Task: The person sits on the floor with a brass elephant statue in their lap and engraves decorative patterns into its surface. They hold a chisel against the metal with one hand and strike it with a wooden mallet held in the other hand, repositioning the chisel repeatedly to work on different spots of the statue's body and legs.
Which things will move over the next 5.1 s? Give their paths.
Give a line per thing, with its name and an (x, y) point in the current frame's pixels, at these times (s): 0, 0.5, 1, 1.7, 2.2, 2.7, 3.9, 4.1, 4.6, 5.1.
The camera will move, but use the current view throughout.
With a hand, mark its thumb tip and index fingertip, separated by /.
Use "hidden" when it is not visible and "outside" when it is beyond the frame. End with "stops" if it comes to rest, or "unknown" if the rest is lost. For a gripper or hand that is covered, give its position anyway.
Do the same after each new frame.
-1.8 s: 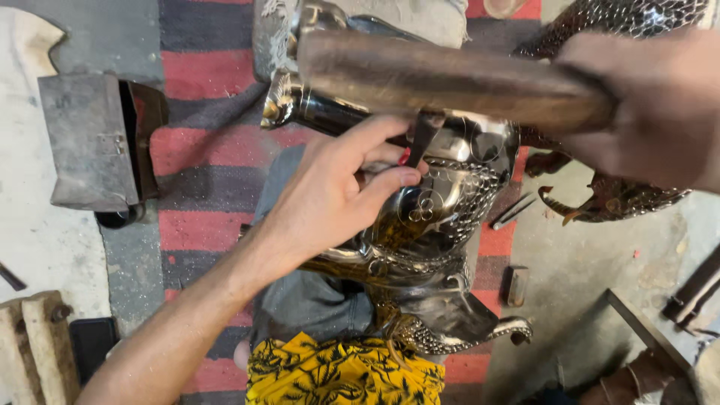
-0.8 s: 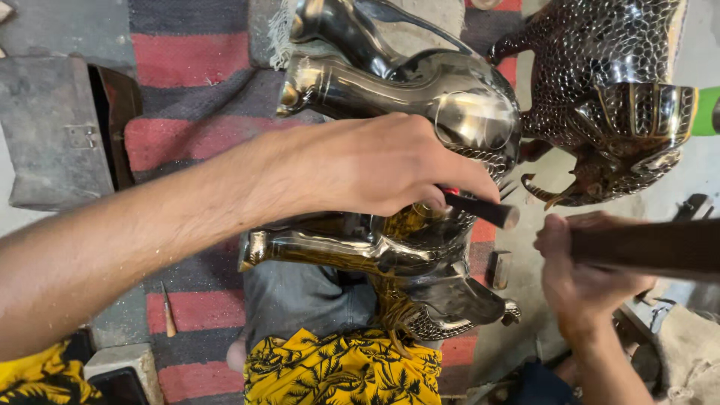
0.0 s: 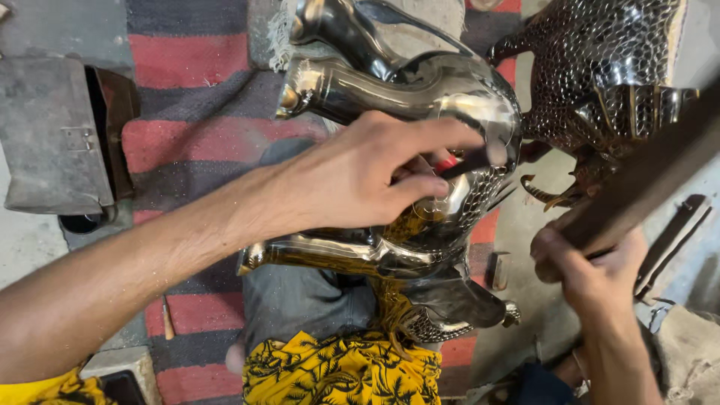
metal chisel with red band: (470, 162) (460, 180) (433, 166) (356, 150) (331, 162) (406, 142) (453, 201) (448, 194) (413, 162) (361, 154)
wooden mallet stick: (636, 180) (656, 193) (504, 136) (320, 67) (273, 79) (511, 58) (572, 189) (517, 184) (524, 72) (355, 68)
left hand: (445, 192)/(483, 136) (425, 194)/(474, 157) (405, 188)/(431, 152) (370, 180)/(359, 143) (364, 180)/(336, 159) (400, 178)/(406, 123) (422, 200)/(474, 183) (409, 199)/(462, 181) (402, 187)/(409, 147) (374, 181)/(365, 148)
right hand: (548, 232)/(560, 229) (574, 195)/(579, 195) (549, 181)/(571, 171) (465, 104)/(472, 58) (468, 111)/(429, 51) (528, 144)/(502, 76) (535, 200)/(556, 207) (538, 197)/(562, 199) (530, 141)/(570, 114) (481, 123)/(498, 109)

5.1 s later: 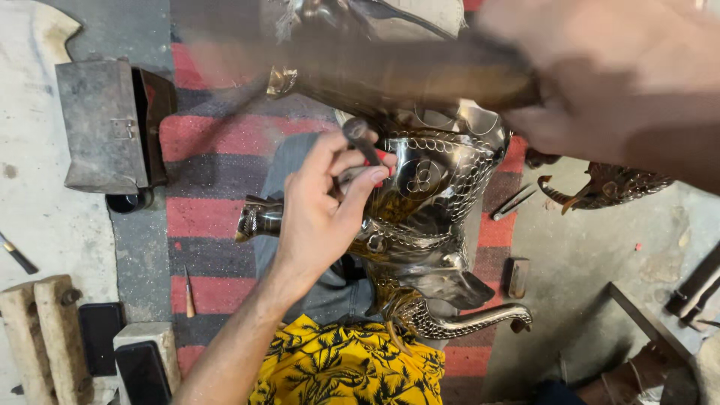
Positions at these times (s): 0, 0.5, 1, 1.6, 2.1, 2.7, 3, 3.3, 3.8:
metal chisel with red band: (366, 146) (392, 138) (399, 144) (423, 159) (445, 189) (457, 224) (443, 167) (434, 162) (417, 167)
wooden mallet stick: (366, 68) (392, 57) (656, 47) (650, 77) (530, 181) (524, 253) (611, 149) (635, 101) (519, 113)
left hand: (377, 172)/(370, 141) (391, 170)/(393, 119) (397, 176)/(400, 128) (405, 180)/(419, 141) (419, 191)/(463, 169) (415, 212)/(468, 208) (427, 191)/(459, 149) (413, 184)/(439, 139) (402, 186)/(417, 154)
right hand: (488, 119)/(507, 105) (504, 136)/(520, 85) (563, 88)/(560, 68) (574, 146)/(593, 162) (547, 209)/(574, 202) (543, 221)/(555, 231) (529, 218)/(546, 220) (561, 201)/(583, 179) (564, 170)/(594, 162)

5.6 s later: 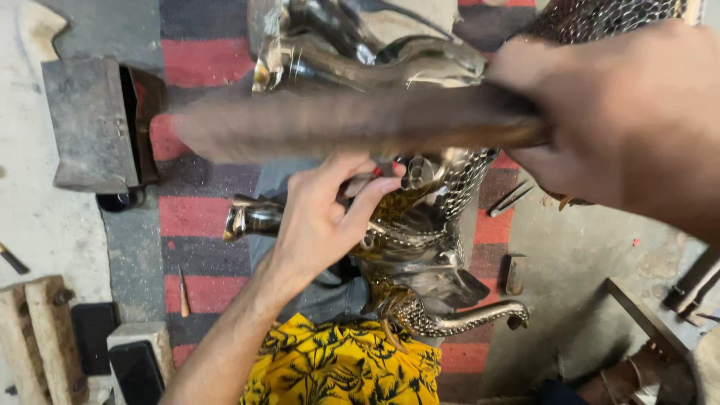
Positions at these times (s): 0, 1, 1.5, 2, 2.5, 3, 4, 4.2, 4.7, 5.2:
metal chisel with red band: (382, 169) (449, 211) (441, 209) (409, 154) (391, 157) (351, 163) (364, 163) (374, 159) (413, 193) (452, 228)
wooden mallet stick: (360, 121) (545, 241) (510, 203) (607, 96) (509, 66) (346, 129) (343, 125) (362, 118) (458, 160) (510, 258)
left hand: (388, 182)/(384, 155) (409, 200)/(459, 197) (395, 191)/(458, 192) (398, 181)/(408, 132) (385, 182)/(387, 150) (368, 182)/(354, 157) (376, 180)/(364, 151) (381, 181)/(377, 151) (408, 201)/(425, 176) (393, 205)/(466, 216)
right hand: (499, 127)/(510, 81) (526, 214)/(542, 218) (523, 212)/(541, 217) (565, 172)/(589, 151) (535, 149)/(548, 114) (489, 154)/(486, 84) (482, 152)/(478, 78) (495, 145)/(496, 76) (537, 186)/(555, 175) (511, 223)/(535, 230)

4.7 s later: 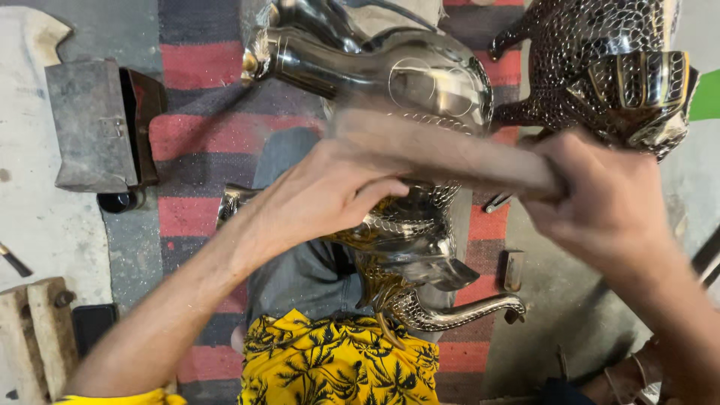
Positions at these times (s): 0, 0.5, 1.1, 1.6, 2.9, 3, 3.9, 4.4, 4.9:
metal chisel with red band: (406, 186) (445, 219) (468, 193) (384, 156) (366, 165) (365, 165) (427, 167) (431, 205) (440, 237)
wooden mallet stick: (450, 154) (507, 252) (571, 182) (562, 82) (354, 115) (337, 118) (464, 120) (486, 225) (472, 266)
left hand: (401, 193)/(417, 167) (386, 198)/(458, 207) (410, 188)/(473, 178) (384, 180)/(387, 144) (381, 179)/(368, 159) (381, 178)/(368, 157) (411, 185)/(426, 150) (404, 199)/(457, 201) (409, 210)/(460, 227)
right hand: (529, 177)/(546, 165) (507, 218)/(531, 224) (504, 211)/(523, 218) (548, 158)/(572, 134) (497, 154)/(504, 84) (498, 152)/(503, 79) (536, 172)/(549, 149) (500, 205)/(527, 208) (497, 212)/(518, 220)

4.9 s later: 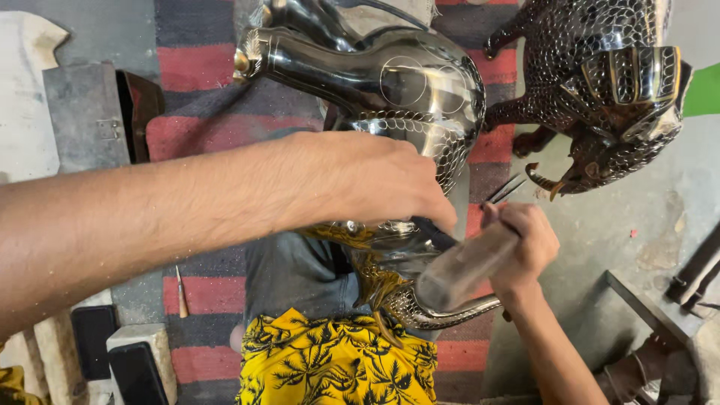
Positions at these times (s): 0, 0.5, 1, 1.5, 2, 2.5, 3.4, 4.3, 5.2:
metal chisel with red band: (436, 235) (378, 143) (373, 163) (403, 166) (436, 169) (437, 205) (443, 243) (456, 229) (339, 114)
wooden mallet stick: (470, 264) (627, 140) (362, 88) (344, 151) (603, 91) (488, 214) (482, 282) (611, 301) (633, 100)
left hand: (405, 208)/(456, 224) (390, 168)/(388, 127) (386, 176)/(374, 153) (387, 178)/(382, 162) (415, 187)/(433, 154) (404, 194)/(449, 196) (408, 216)/(449, 238) (410, 215)/(467, 218) (363, 138)/(335, 96)
right hand: (495, 210)/(515, 217) (532, 198)/(550, 185) (513, 137)/(530, 90) (526, 160)/(543, 122) (527, 174)/(548, 155) (491, 217)/(508, 216) (477, 225)/(503, 229) (513, 226)/(540, 237) (540, 172)/(554, 167)

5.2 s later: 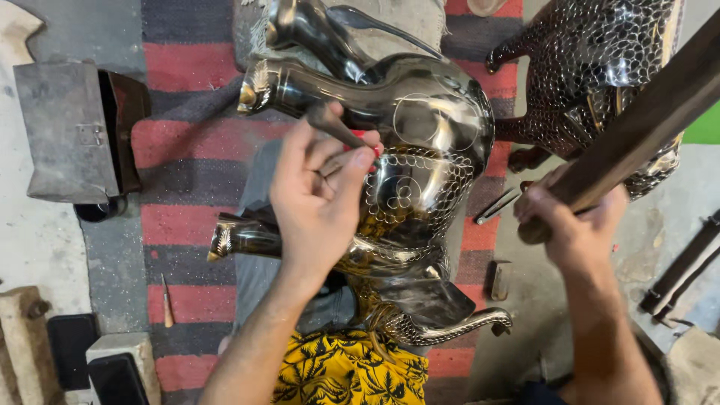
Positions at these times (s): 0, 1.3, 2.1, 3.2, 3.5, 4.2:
metal chisel with red band: (340, 130) (407, 186) (455, 229) (463, 253) (459, 264) (465, 259)
wooden mallet stick: (630, 129) (601, 133) (497, 217) (554, 325) (556, 302) (558, 314)
left hand: (363, 156)/(337, 111) (406, 207)/(406, 166) (414, 225)/(467, 212) (411, 234)/(468, 251) (419, 235)/(467, 257) (424, 230)/(459, 242)
right hand: (535, 192)/(549, 188) (543, 182)/(561, 158) (492, 235)/(512, 237) (472, 235)/(505, 250) stops

